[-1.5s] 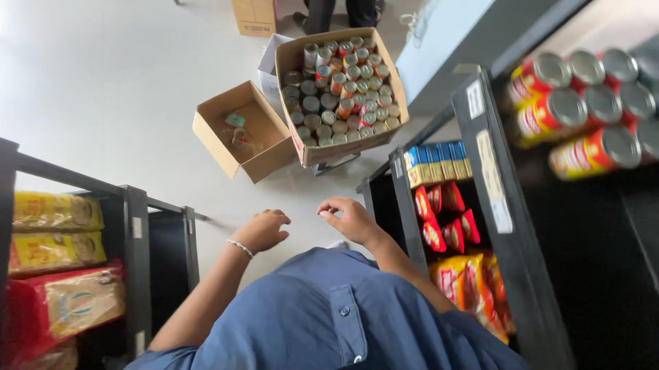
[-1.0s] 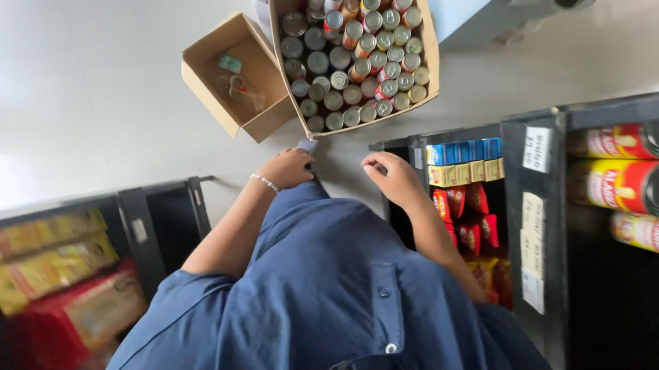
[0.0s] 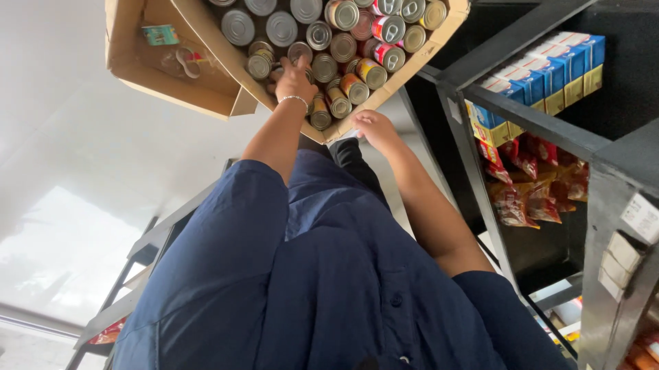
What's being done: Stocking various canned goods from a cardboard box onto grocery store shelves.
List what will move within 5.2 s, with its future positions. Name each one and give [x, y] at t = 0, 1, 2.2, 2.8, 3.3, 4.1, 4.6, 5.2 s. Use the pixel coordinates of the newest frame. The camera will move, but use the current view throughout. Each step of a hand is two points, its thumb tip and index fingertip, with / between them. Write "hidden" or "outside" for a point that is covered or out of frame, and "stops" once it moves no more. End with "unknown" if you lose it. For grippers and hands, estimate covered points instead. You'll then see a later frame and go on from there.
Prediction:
cream and orange beans can: [300, 54] [390, 148] [413, 160] [403, 161] [400, 160] [439, 234] outside outside
red can with silver lid: hidden hidden [379, 139] [365, 143] [363, 141] [422, 197] [464, 352] outside
orange and white can: hidden [307, 99] [307, 99] hidden hidden [386, 139] [463, 321] outside
yellow pull-tab can: hidden hidden hidden [289, 74] [287, 73] [377, 155] [444, 322] outside
left hand: [315, 91]/[302, 61] [293, 99]/[297, 88] [285, 83]/[286, 60] [311, 124]/[316, 88] [309, 113]/[309, 86] [367, 141]/[389, 132] [461, 320]/[466, 315] outside
right hand: [354, 123]/[352, 123] [390, 126]/[379, 133] [396, 131]/[373, 116] [387, 135]/[367, 122] [385, 134]/[365, 122] [439, 203]/[434, 185] [465, 363]/[464, 354] outside

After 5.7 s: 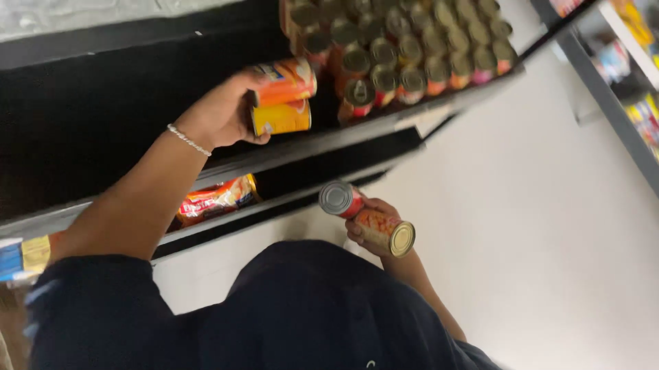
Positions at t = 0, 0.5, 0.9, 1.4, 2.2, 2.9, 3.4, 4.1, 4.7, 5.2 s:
cream and orange beans can: [384, 232] [397, 161] [402, 155] [405, 160] [368, 188] [275, 368] outside outside outside outside
red can with silver lid: [341, 200] [346, 164] [356, 168] [361, 180] [372, 249] outside outside outside outside outside
orange and white can: [283, 81] [319, 78] [328, 63] [342, 72] [342, 72] hidden hidden hidden hidden hidden
yellow pull-tab can: [281, 117] [311, 107] [330, 103] [348, 106] stops
left hand: [261, 69]/[283, 71] [336, 72]/[310, 67] [350, 63]/[307, 73] [369, 145]/[331, 122] [398, 270]/[373, 218] outside outside outside outside outside
right hand: [367, 194]/[346, 195] [363, 146]/[349, 160] [368, 147]/[364, 166] [366, 158]/[366, 176] [359, 183]/[346, 193] outside outside outside outside outside

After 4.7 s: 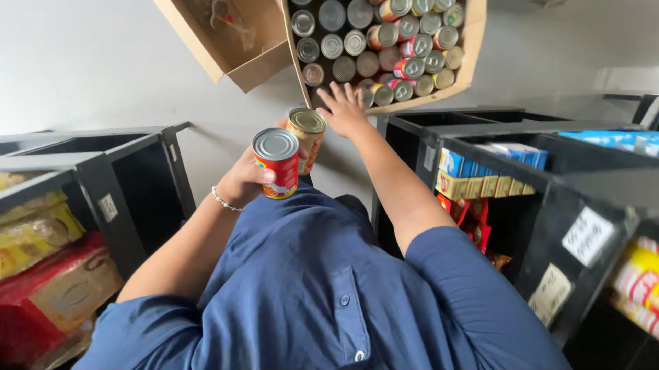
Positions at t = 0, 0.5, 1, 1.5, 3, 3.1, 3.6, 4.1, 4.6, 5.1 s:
cream and orange beans can: [306, 138] outside outside [495, 103] outside outside outside outside outside outside
red can with silver lid: [276, 162] [276, 17] outside [501, 97] outside outside outside outside outside outside
pale yellow can with gold lid: hidden [319, 93] [317, 90] [413, 82] outside outside outside outside outside hidden
left hand: [269, 177]/[306, 134] [274, 65]/[301, 46] [298, 49]/[321, 38] [337, 109]/[371, 117] outside outside outside outside outside outside
right hand: [319, 111]/[321, 88] [329, 93]/[322, 76] [321, 102]/[323, 84] [389, 102]/[429, 79] outside outside outside outside outside outside

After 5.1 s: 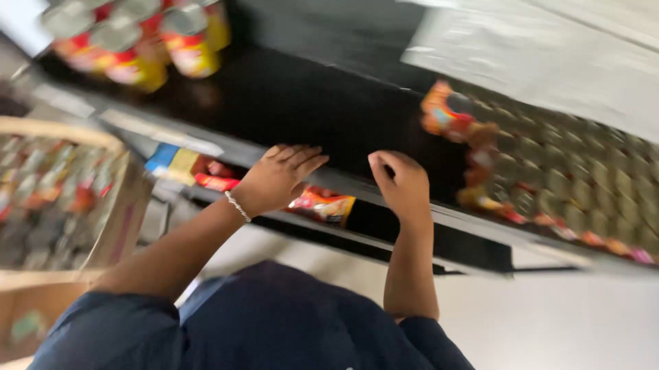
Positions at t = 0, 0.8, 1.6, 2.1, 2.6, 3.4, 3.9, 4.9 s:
yellow can with white panel: hidden hidden [104, 212] [52, 202] [80, 175] [96, 180] [89, 182] [149, 167]
orange and yellow Argentina can: hidden hidden hidden [53, 216] [72, 200] [86, 200] [80, 202] [149, 201]
red Hunt's beans can: hidden hidden [124, 196] [124, 196] [124, 196] [121, 198] [123, 203] [38, 172]
red Hunt's beans can: hidden hidden [95, 179] [95, 179] [95, 179] [98, 183] [102, 183] [7, 131]
left hand: [313, 192]/[323, 166] [96, 234]/[98, 218] [112, 205]/[101, 209] [33, 211]/[57, 201] [54, 180]/[61, 171] [109, 203]/[115, 184] [113, 207]/[126, 194] [24, 196]/[43, 155]
right hand: [371, 158]/[373, 156] [68, 202]/[74, 198] [102, 219]/[112, 221] [95, 195]/[100, 209] [96, 165]/[87, 181] [102, 166]/[91, 182] [97, 168]/[84, 183] [151, 151]/[127, 169]

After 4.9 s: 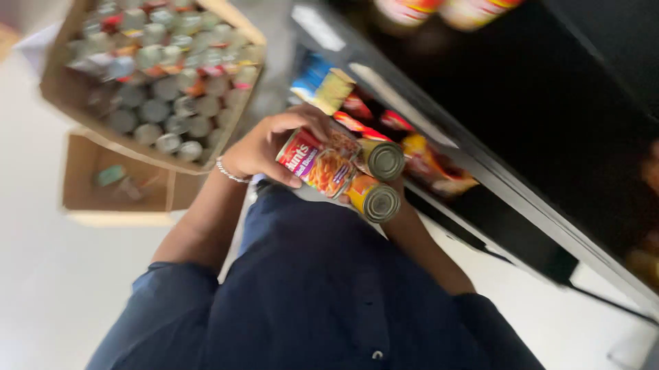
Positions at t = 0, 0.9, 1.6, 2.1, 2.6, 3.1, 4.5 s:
yellow can with white panel: [379, 159] [586, 336] [594, 322] [629, 341] outside outside outside
orange and yellow Argentina can: [373, 198] [556, 347] [557, 330] [553, 331] [567, 337] [568, 311] outside
red Hunt's beans can: [314, 164] [639, 243] outside [655, 238] stops
red Hunt's beans can: [338, 142] outside outside outside outside outside hidden
left hand: [300, 188]/[322, 145] [626, 242]/outside [626, 260]/[628, 248] [610, 347]/[653, 358] [647, 237]/outside outside [573, 268]/[573, 257]
right hand: [385, 141]/[352, 151] [569, 320]/[554, 305] [584, 307]/[568, 296] [596, 307]/[575, 293] [586, 314]/[576, 314] [575, 304]/[573, 294] [556, 274]/[545, 277]

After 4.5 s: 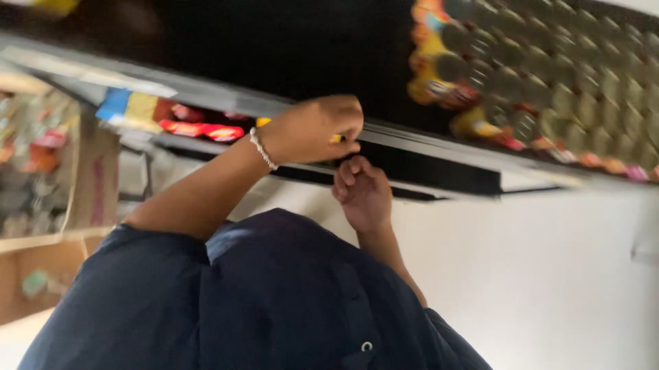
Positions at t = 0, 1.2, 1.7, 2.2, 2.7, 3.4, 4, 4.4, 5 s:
yellow and red pull-tab can: hidden hidden hidden outside outside outside [18, 126] [14, 136] [1, 135]
yellow and red pull-tab can: hidden hidden hidden hidden hidden outside [27, 137] [22, 146] [10, 146]
left hand: [356, 147]/[341, 133] outside [17, 135]/[4, 106] [20, 136]/outside [24, 126]/[5, 122] outside [39, 164]/[24, 138] [47, 165]/[49, 146] [37, 160]/[58, 139]
right hand: [368, 165]/[359, 173] outside outside outside outside [5, 108]/[1, 136] [24, 109]/[4, 127] [22, 118]/[2, 134] [8, 117]/outside

